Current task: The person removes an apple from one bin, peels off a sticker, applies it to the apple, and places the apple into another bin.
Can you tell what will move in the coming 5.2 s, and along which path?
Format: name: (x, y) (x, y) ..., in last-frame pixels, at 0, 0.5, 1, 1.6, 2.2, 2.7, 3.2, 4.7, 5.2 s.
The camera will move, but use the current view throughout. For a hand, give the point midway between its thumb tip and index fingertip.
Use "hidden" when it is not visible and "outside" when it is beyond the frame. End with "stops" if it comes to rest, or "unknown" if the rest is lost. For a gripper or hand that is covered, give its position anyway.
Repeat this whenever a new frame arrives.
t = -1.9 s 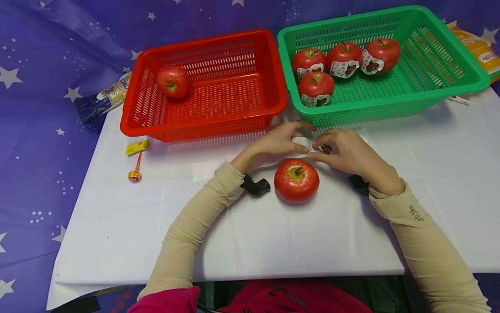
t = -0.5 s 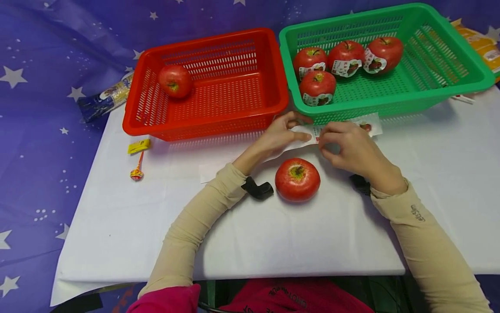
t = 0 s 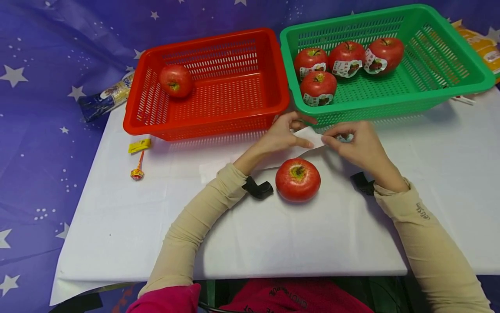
red apple: (298, 180) (298, 180) (298, 180) (300, 181) (296, 157) (294, 154) (298, 157) (296, 168) (296, 172)
white apple-picture sticker: (325, 137) (328, 132) (336, 137) (320, 135) (324, 137) (314, 150) (314, 155) (297, 173) (302, 179)
white apple-picture sticker: (345, 136) (339, 141) (333, 146) stops
white sticker backing strip: (270, 159) (261, 151) (260, 159) (243, 151) stops
left hand: (315, 134) (292, 139) (297, 138) (311, 187) (304, 156) (299, 151) (306, 146) (300, 170) (311, 167)
right hand: (322, 139) (339, 126) (339, 128) (322, 135) (318, 139) (303, 153) (302, 157) (311, 154) (313, 174)

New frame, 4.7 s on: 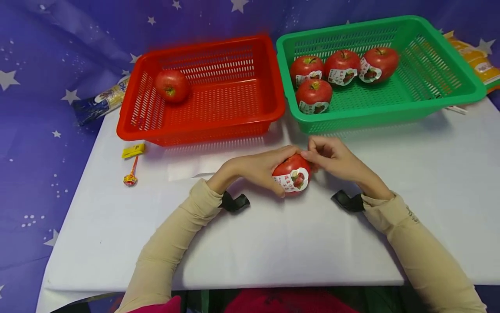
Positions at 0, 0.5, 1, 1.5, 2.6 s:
white apple-picture sticker: (292, 180) (297, 185) (292, 180) (291, 195) hidden
left hand: (295, 177) (307, 174) (301, 159) (302, 89) unknown
right hand: (307, 161) (309, 180) (295, 167) (288, 185) unknown

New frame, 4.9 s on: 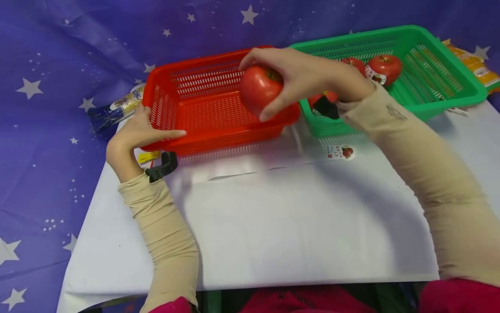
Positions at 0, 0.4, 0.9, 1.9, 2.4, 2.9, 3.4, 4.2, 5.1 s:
white apple-picture sticker: (341, 152) (341, 152) (341, 152) (337, 158) (334, 165) (333, 158) (330, 160) (333, 163) (354, 156)
white sticker backing strip: (262, 162) (262, 162) (262, 162) (273, 169) (269, 170) (250, 159) (250, 159) (255, 156) (270, 152)
red apple: hidden (301, 172) (316, 186) stops

